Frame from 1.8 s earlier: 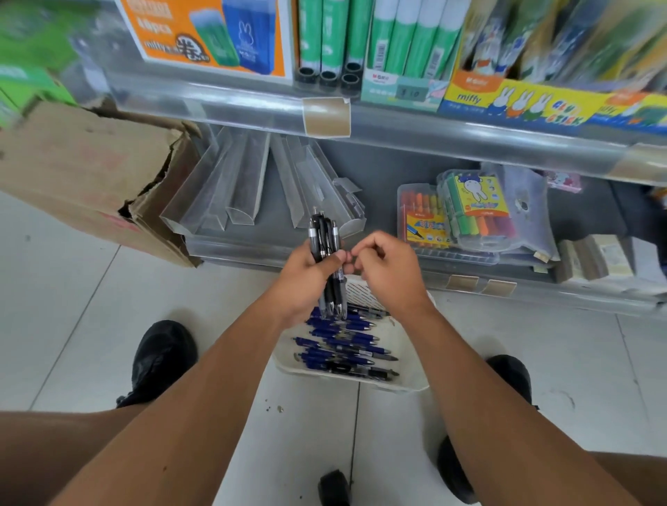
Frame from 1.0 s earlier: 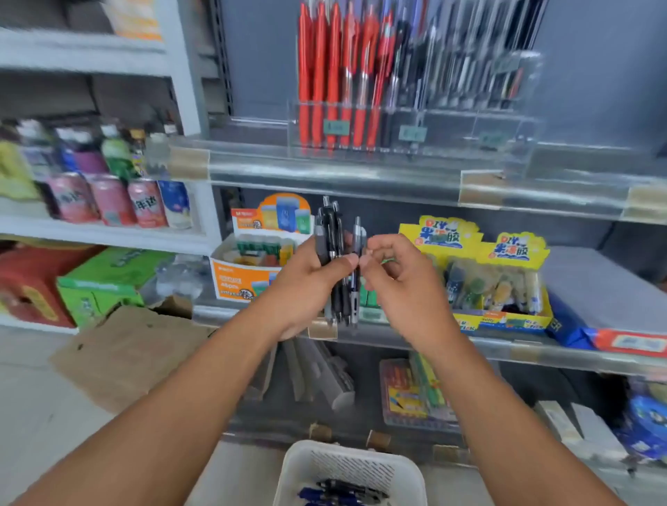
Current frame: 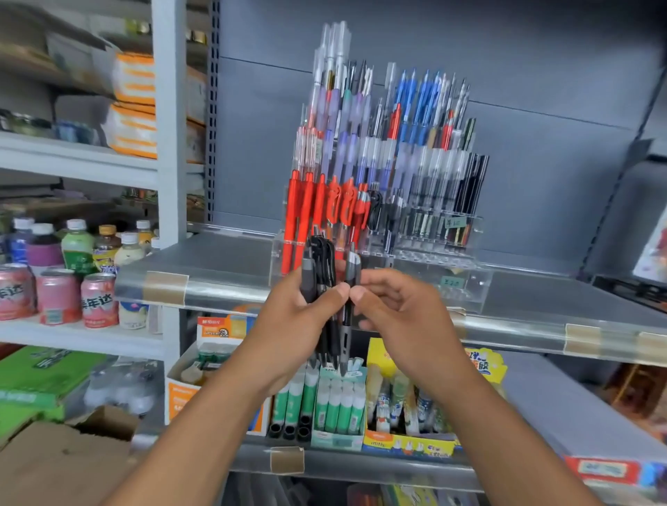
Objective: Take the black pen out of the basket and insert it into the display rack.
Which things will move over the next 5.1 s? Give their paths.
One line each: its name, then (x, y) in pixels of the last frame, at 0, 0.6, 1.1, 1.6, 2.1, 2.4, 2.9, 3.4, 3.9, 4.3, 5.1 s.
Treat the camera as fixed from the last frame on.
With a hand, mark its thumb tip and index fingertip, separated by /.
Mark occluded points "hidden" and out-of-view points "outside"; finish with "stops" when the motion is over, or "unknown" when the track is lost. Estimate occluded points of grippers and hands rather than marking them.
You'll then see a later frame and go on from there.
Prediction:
bunch of black pens: (324, 297) (327, 294) (337, 301) (341, 300) (345, 302) (343, 302) (338, 301) (337, 300) (340, 305) (343, 307) (343, 300)
black pen with grey grip: (349, 308) (374, 299) (434, 210) (428, 194) (410, 207) (399, 224) (397, 234) hidden hidden hidden hidden
black pen with grey grip: hidden hidden hidden hidden hidden hidden hidden (374, 279) (378, 283) (384, 282) (426, 217)
left hand: (344, 284)/(352, 270) (344, 286)/(353, 277) (352, 290)/(363, 278) (356, 291)/(374, 275) (361, 294)/(383, 280) (360, 293)/(384, 283) (355, 289)/(372, 276) (359, 286)/(371, 268) (362, 297)/(379, 288) (366, 297)/(377, 285) (364, 287)/(379, 266)
right hand: (352, 286)/(352, 274) (368, 279)/(372, 273) (439, 200)/(443, 199) (435, 182)/(436, 189) (416, 190)/(418, 203) (408, 214)/(409, 221) (430, 212)/(423, 219) (371, 267)/(371, 267) (380, 255)/(376, 255) (379, 265)/(383, 262) (430, 191)/(434, 187)

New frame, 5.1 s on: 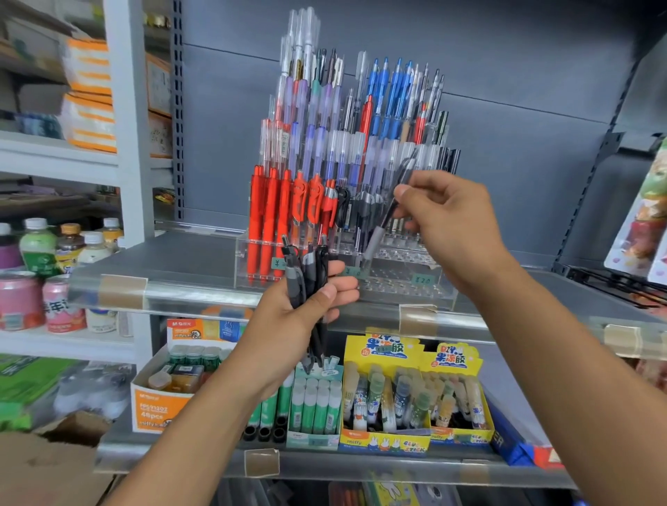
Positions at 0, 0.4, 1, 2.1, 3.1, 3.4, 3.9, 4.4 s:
bunch of black pens: (307, 300) (307, 301) (305, 302) (305, 309) (291, 281) stops
black pen with grey grip: (388, 214) (389, 199) (374, 231) (377, 220) stops
glossy black pen: hidden hidden hidden (338, 278) (367, 158) (362, 164) (351, 194) (347, 219)
left hand: (330, 287)/(345, 265) (326, 286)/(340, 263) (326, 286)/(341, 271) (329, 295)/(344, 283) (317, 268)/(334, 247) stops
right hand: (396, 186)/(399, 183) (400, 173)/(393, 181) (376, 216)/(385, 220) (341, 250)/(344, 243) (373, 127)/(377, 147) (365, 138)/(374, 149) (353, 164)/(359, 161) (359, 171)/(358, 169)

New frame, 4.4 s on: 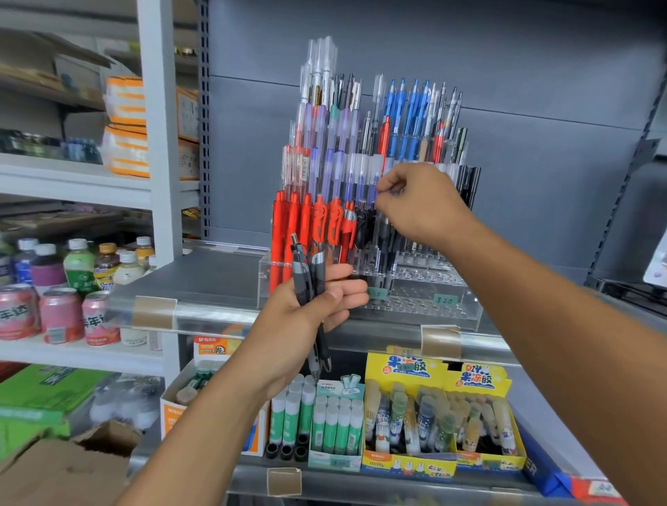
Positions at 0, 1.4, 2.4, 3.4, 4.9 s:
bunch of black pens: (311, 303) (305, 314) (302, 321) (307, 319) hidden
black pen with grey grip: hidden (342, 283) (412, 219) (400, 251) hidden
left hand: (337, 289)/(353, 269) (334, 303)/(349, 294) (329, 308)/(350, 295) (334, 307)/(354, 298) (346, 321)/(365, 302)
right hand: (378, 193)/(377, 190) (344, 251)/(342, 255) (426, 180)/(429, 168) (412, 230)/(415, 218) (389, 199)/(388, 208)

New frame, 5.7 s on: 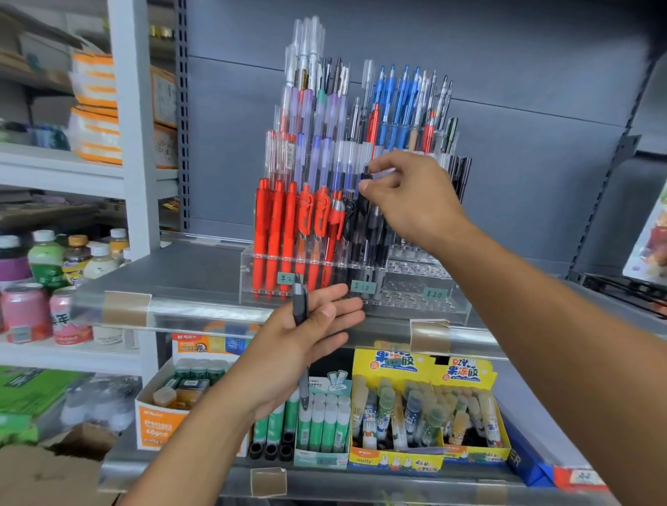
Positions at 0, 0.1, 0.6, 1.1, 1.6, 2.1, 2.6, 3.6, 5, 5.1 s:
glossy black pen: (360, 214) (353, 225) (349, 234) (349, 234) (349, 234) (349, 234) (349, 234) (349, 234) hidden hidden
black pen with grey grip: (301, 339) (300, 340) (303, 339) (308, 334) (345, 315) (378, 289) (430, 192) (404, 240) hidden hidden
left hand: (331, 309)/(348, 288) (330, 306)/(348, 287) (332, 305)/(352, 286) (345, 311)/(362, 288) (339, 321)/(359, 303) (350, 314)/(359, 284) (312, 282)/(348, 277) (321, 289)/(351, 277) outside outside
right hand: (363, 177)/(368, 176) (358, 188)/(366, 183) (368, 188)/(363, 181) (304, 293)/(309, 295) (352, 259)/(359, 263) (382, 264)/(385, 265) (441, 165)/(440, 173) (427, 221)/(422, 217) outside outside

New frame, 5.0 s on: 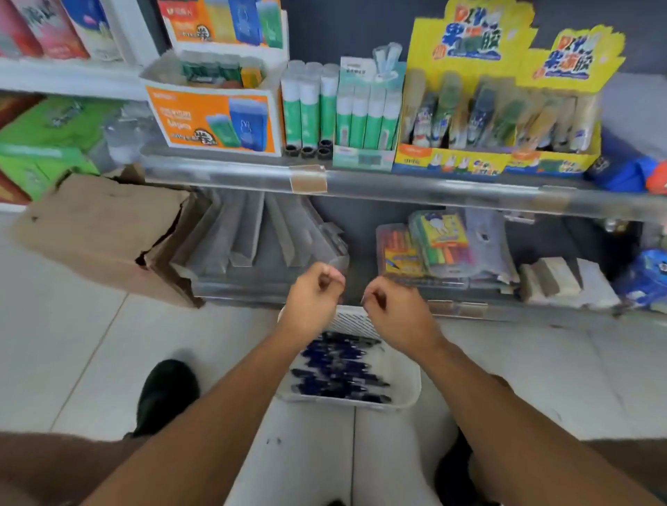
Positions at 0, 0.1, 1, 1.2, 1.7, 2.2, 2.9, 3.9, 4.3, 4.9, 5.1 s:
left hand: (335, 286)/(342, 285) (324, 296)/(332, 296) (325, 332)/(334, 335) (323, 335)/(330, 338) (320, 333)/(326, 337) (310, 341)/(316, 337) (314, 340)/(319, 336) (319, 347)/(320, 335) (315, 333)/(320, 329) stops
right hand: (368, 295)/(366, 297) (365, 315)/(362, 319) (360, 373)/(356, 368) (358, 363)/(355, 364) (331, 347)/(324, 351) (350, 363)/(348, 342) (351, 360)/(347, 342) (344, 363)/(340, 359) (320, 356)/(315, 352) (355, 364)/(350, 331) (358, 363)/(351, 340)

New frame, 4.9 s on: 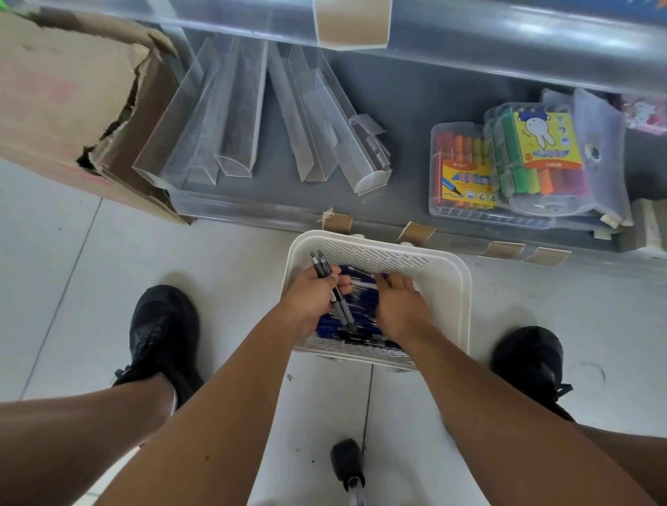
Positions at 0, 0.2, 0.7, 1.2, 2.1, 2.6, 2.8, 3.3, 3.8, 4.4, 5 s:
right hand: (380, 308)/(377, 268) (384, 308)/(377, 279) (389, 307)/(381, 291) (368, 299)/(364, 296) (382, 323)/(377, 331) (392, 347)/(388, 342) (386, 343)/(383, 339) (358, 304)/(352, 299) (343, 301)/(347, 295) (377, 326)/(372, 329) (385, 344)/(381, 339)

